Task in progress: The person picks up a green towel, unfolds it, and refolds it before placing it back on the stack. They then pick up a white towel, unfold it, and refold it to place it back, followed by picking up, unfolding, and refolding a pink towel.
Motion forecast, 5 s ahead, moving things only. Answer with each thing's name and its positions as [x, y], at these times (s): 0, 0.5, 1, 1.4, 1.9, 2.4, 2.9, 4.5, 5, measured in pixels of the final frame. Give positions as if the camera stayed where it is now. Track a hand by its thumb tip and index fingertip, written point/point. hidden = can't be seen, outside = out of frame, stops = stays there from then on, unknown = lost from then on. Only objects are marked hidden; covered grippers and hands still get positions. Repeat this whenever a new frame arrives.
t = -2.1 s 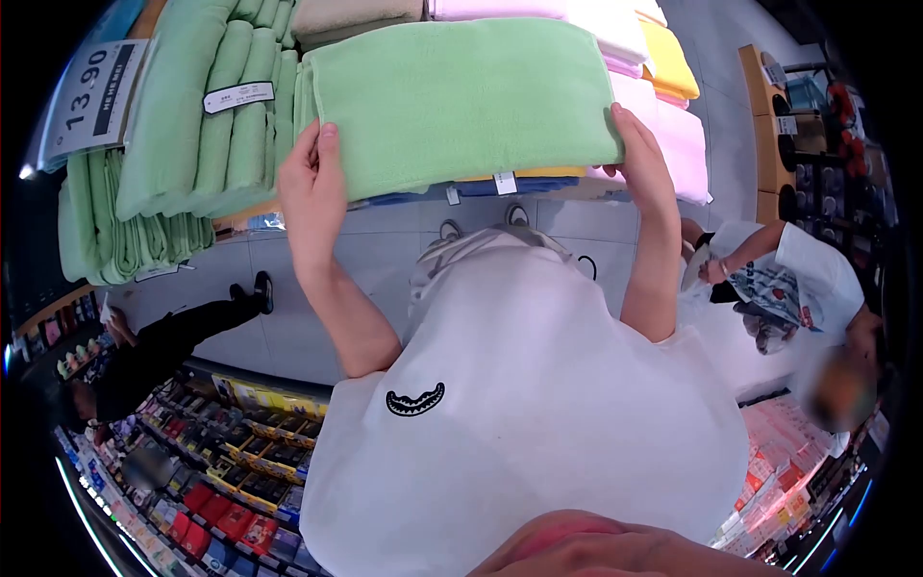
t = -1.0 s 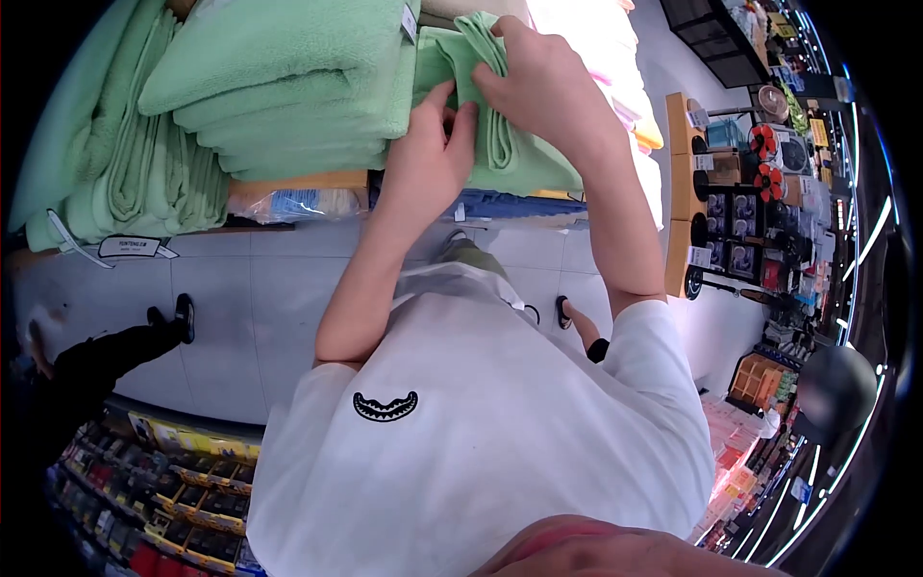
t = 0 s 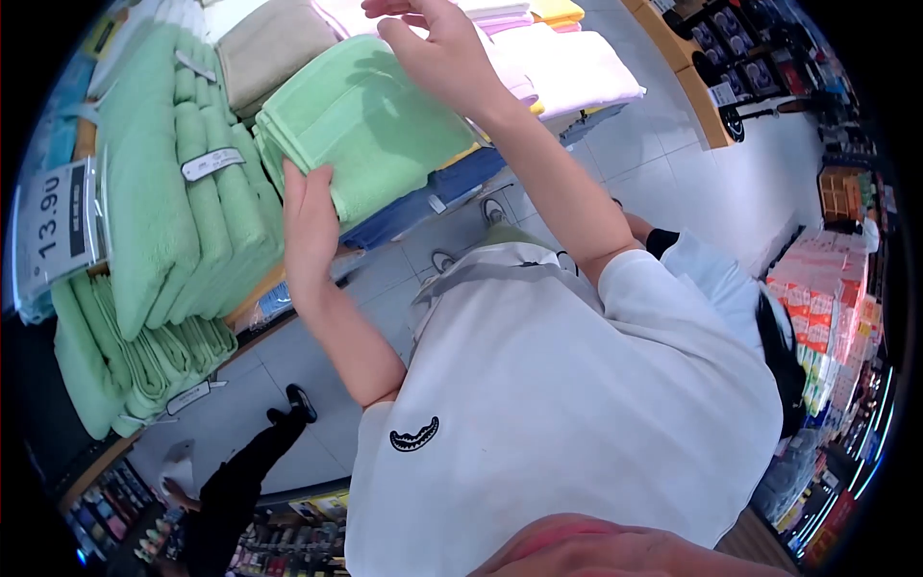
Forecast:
light green towel: [372, 127] [426, 66] [600, 66] [550, 48] [554, 58] [553, 64] [564, 56] stops
left hand: [320, 156]/[308, 140] [449, 81]/[377, 32] [597, 70]/[561, 31] [585, 54]/[561, 24] [568, 49]/[542, 23] [585, 62]/[560, 36] [529, 269]/[524, 274] unknown
right hand: [379, 35]/[369, 9] [495, 27]/[476, 10] [626, 51]/[608, 48] [565, 46]/[558, 36] [614, 51]/[616, 41] [645, 236]/[643, 231] [649, 291]/[647, 290] unknown

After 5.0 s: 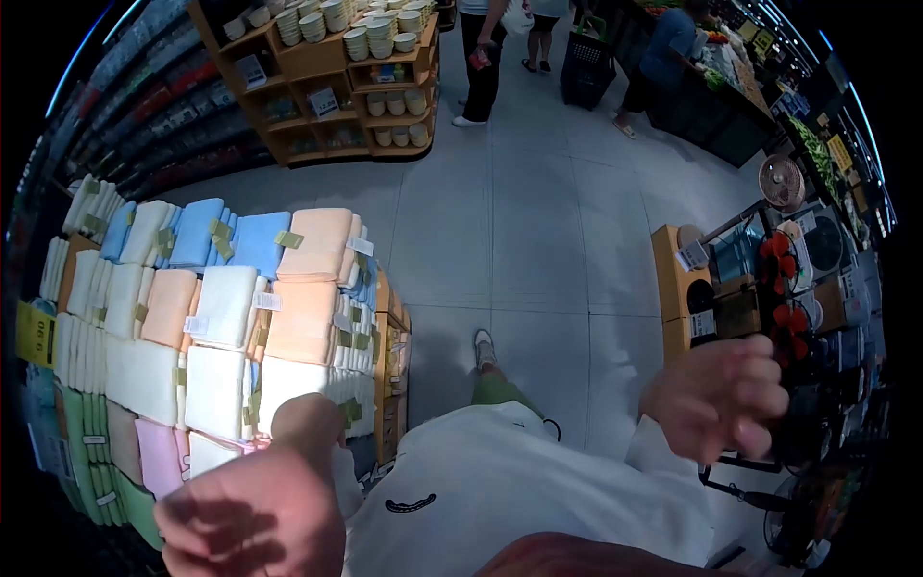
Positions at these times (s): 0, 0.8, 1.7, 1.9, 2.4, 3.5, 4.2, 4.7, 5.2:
left hand: outside [424, 244]/[420, 248] [355, 189]/[358, 198] [339, 184]/[342, 192] [363, 196]/[362, 201] [315, 202]/[318, 202] [256, 165]/[262, 166] [248, 174]/[255, 175] [244, 184]/[252, 184]
right hand: [704, 429]/[719, 418] [525, 200]/[522, 198] [445, 152]/[443, 155] [400, 126]/[397, 130] [310, 116]/[314, 116] [216, 223]/[219, 223] [171, 220]/[173, 218] [206, 237]/[209, 238] [185, 234]/[188, 233]

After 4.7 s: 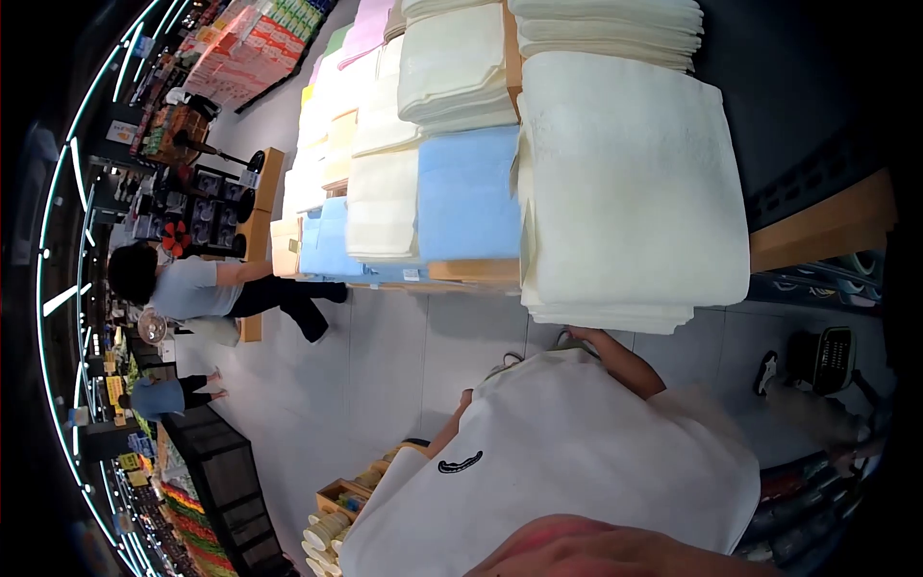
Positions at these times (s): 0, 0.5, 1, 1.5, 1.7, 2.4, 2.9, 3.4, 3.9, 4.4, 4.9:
white towel: [384, 203] [384, 203] [384, 203] [384, 203] [393, 204] [403, 192] [372, 197] [397, 203] [380, 227] [395, 222] [410, 220]
left hand: [474, 400]/[470, 400] [452, 371]/[450, 374] [415, 311]/[415, 303] [348, 289]/[335, 269] [368, 273]/[354, 241] [371, 244]/[362, 220] [284, 213]/[301, 198] [278, 225]/[320, 203] [298, 246]/[317, 231] [304, 261]/[295, 243] [325, 295]/[307, 259]
right hand: [562, 330]/[564, 333] [606, 339]/[605, 342] [374, 340]/[370, 324] [348, 154]/[354, 152] [357, 143]/[360, 144] [350, 135]/[354, 136] [329, 138]/[334, 137] [334, 174]/[336, 156] [292, 213]/[281, 205] [369, 233]/[355, 218] [384, 254]/[370, 237]

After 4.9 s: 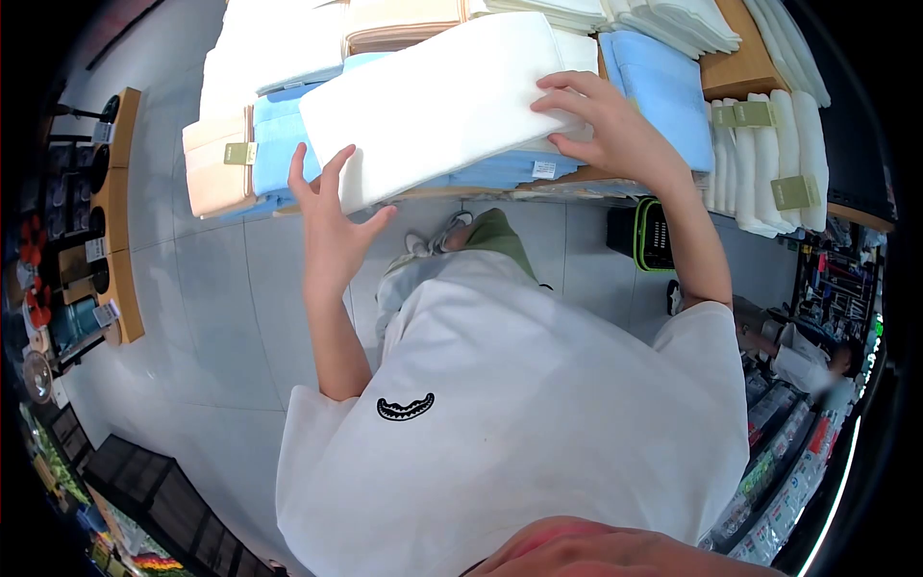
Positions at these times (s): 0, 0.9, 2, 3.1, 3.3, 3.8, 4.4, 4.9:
white towel: [437, 107] hidden [421, 108] [508, 265] [510, 273] [471, 285] [424, 103] [457, 70]

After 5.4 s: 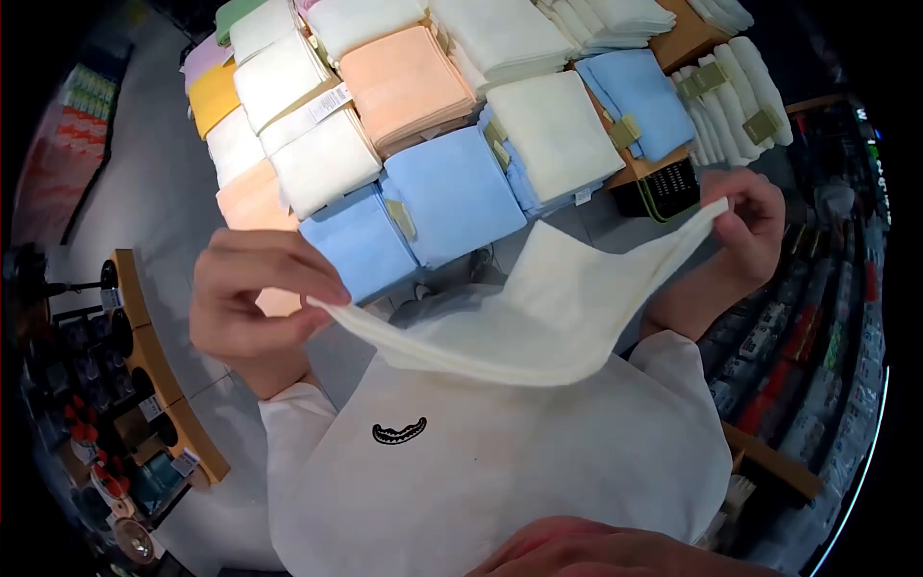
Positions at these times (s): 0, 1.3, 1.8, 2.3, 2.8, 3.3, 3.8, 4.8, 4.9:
white towel: [541, 317] hidden [468, 172] [460, 107] [470, 106] [486, 157] [494, 145] [482, 146] [483, 146]

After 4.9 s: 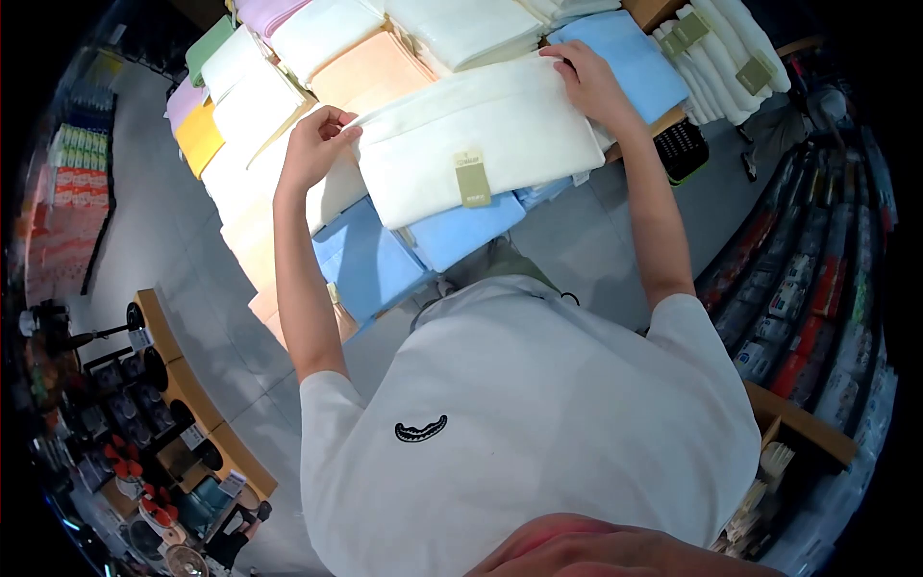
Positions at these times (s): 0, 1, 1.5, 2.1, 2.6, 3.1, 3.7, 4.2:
white towel: [477, 140] [488, 145] [477, 160] [517, 139] [476, 195] [541, 166] [608, 119] [587, 111]
left hand: [358, 129]/[350, 125] [396, 231]/[391, 225] [389, 224]/[390, 219] [423, 210]/[428, 211] [432, 277]/[399, 246] [480, 252]/[411, 198] [612, 112]/[555, 58] [622, 111]/[584, 85]
right hand: [559, 62]/[546, 51] [600, 169]/[598, 158] [606, 141]/[606, 133] [628, 123]/[621, 114] [609, 151]/[604, 122] [558, 135]/[535, 96] [655, 186]/[645, 172] [647, 182]/[635, 170]

